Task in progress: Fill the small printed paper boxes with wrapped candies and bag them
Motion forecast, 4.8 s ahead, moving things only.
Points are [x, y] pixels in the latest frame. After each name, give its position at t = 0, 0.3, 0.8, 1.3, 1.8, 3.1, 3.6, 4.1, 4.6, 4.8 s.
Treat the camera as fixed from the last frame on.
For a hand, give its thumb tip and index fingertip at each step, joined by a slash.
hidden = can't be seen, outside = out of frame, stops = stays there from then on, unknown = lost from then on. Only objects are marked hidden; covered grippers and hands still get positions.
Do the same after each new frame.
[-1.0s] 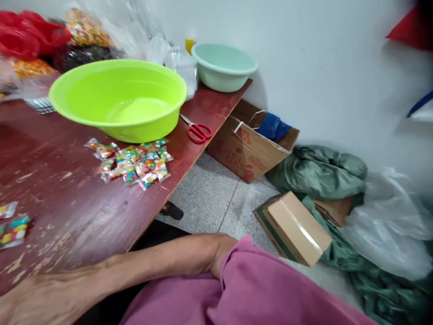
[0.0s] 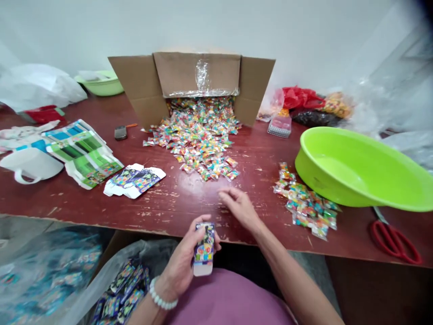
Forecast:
small purple printed paper box: [204, 246] [191, 269] [169, 252] [173, 248] [172, 258] hidden hidden hidden hidden hidden
small purple printed paper box: hidden hidden hidden hidden hidden hidden hidden [160, 195] [177, 228] [177, 223]
clear-wrapped colorful candy: [231, 175] [232, 175] [205, 205] hidden hidden hidden hidden hidden hidden hidden
left hand: [205, 228]/[209, 219] [193, 262]/[193, 253] [175, 248]/[183, 241] [178, 233]/[185, 230] [169, 225]/[185, 233] unknown
right hand: [220, 193]/[216, 194] [230, 175]/[234, 172] [207, 201]/[212, 197] [190, 221]/[183, 223] [180, 234]/[178, 235] [157, 266]/[153, 220] [186, 212]/[180, 210] [185, 205]/[186, 198] [185, 208]/[185, 198] [180, 221]/[181, 207]

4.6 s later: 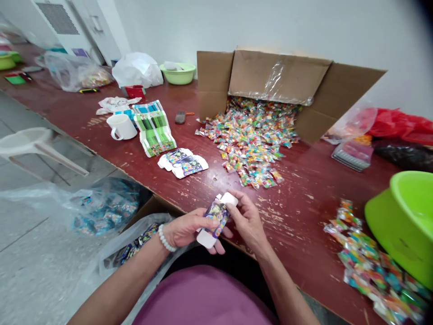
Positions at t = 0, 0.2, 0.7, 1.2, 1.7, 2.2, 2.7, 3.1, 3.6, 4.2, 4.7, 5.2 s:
small purple printed paper box: [216, 218] [217, 213] [212, 222] [218, 221] [206, 236] [217, 221] [224, 216] [226, 215] [222, 231] [218, 232] [219, 229] [219, 234]
left hand: [223, 221]/[227, 227] [224, 223]/[222, 228] [215, 206]/[224, 233] [205, 187]/[203, 183] [220, 235]/[226, 240] [231, 228]/[230, 227] [231, 220]/[230, 218] [226, 217]/[216, 195] [224, 214]/[227, 214] [219, 206]/[230, 206] [221, 207]/[229, 206] [224, 208]/[234, 209]
right hand: [229, 203]/[229, 194] [220, 213]/[225, 201] [224, 214]/[229, 218] [229, 212]/[235, 213] [221, 229]/[227, 228] [228, 215]/[225, 212] [233, 209]/[227, 210] [233, 210]/[236, 194] [231, 212]/[232, 207] [228, 215]/[227, 221] [225, 212]/[229, 217] [226, 212]/[231, 220]

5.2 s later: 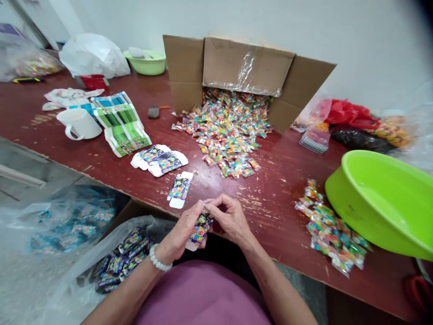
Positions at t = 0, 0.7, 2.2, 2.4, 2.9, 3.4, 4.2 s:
small purple printed paper box: [200, 228] [201, 232] [173, 273] [177, 248] [201, 238] [197, 229] [196, 236]
clear-wrapped colorful candy: [247, 172] [247, 172] [242, 171] [240, 179] [209, 218] hidden hidden
left hand: [204, 201]/[215, 202] [203, 202]/[216, 207] [175, 273]/[185, 253] [181, 251]/[188, 246] [204, 240]/[213, 223] [202, 215]/[211, 214] [201, 209]/[212, 212]
right hand: [206, 206]/[211, 212] [212, 210]/[202, 210] [243, 174]/[238, 174] [248, 175]/[245, 177] [218, 208]/[215, 209] [217, 208]/[213, 203] [203, 222]/[203, 220]

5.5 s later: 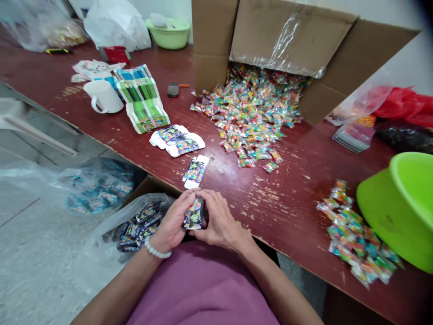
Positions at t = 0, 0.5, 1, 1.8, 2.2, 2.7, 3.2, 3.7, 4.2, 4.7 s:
small purple printed paper box: [196, 171] [196, 171] [196, 171] [202, 173] [205, 210] [206, 203] [215, 199] [214, 219] [209, 217] [210, 214]
left hand: [197, 196]/[200, 193] [204, 205]/[200, 197] [130, 203]/[129, 194] [203, 179]/[198, 171] [216, 221]/[224, 220] [224, 208]/[219, 206] [218, 204]/[207, 179] [217, 202]/[213, 196] [209, 191]/[223, 198] [211, 191]/[224, 204]
right hand: [194, 229]/[194, 194] [199, 234]/[193, 204] [207, 203]/[211, 189] [213, 196]/[215, 188] [218, 191]/[216, 190] [215, 196]/[211, 199] [225, 190]/[226, 183] [221, 197]/[223, 193] [220, 198]/[219, 200] [219, 193]/[215, 196]

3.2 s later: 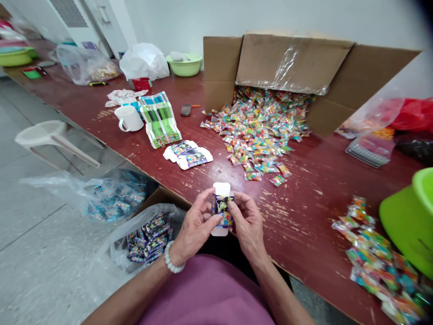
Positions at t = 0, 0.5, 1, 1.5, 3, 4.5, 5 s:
small purple printed paper box: [222, 210] [220, 230] [216, 228] [216, 226] [219, 234] [203, 232] [205, 230]
left hand: [224, 216]/[215, 191] [223, 214]/[220, 208] [216, 202]/[230, 211] [218, 202]/[231, 217] [223, 226]/[224, 219] [208, 208]/[214, 216] [206, 201]/[222, 204]
right hand: [231, 203]/[232, 195] [227, 209]/[230, 205] [226, 209]/[225, 212] [225, 205]/[222, 208] [244, 182]/[246, 172] [211, 214]/[210, 213] [210, 213]/[212, 216]

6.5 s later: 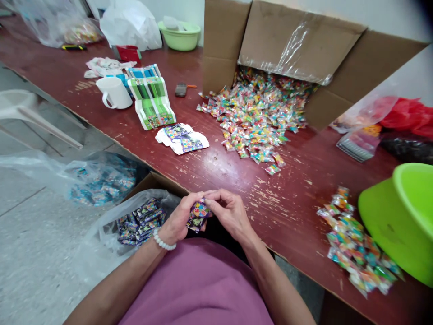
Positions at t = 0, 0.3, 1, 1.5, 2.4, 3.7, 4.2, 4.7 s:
small purple printed paper box: hidden hidden hidden hidden [215, 183] [215, 200] [209, 207] [219, 198]
left hand: [204, 193]/[216, 193] [199, 191]/[209, 185] [147, 201]/[148, 197] [194, 148]/[184, 140] [216, 186]/[211, 178] [207, 163]/[202, 154] [223, 218]/[225, 214] [234, 201]/[229, 205]
right hand: [206, 201]/[205, 205] [191, 230]/[197, 193] [203, 203]/[210, 178] [222, 191]/[219, 185] [228, 178]/[229, 173] [231, 191]/[233, 195] [223, 204]/[225, 201] [229, 191]/[227, 193]

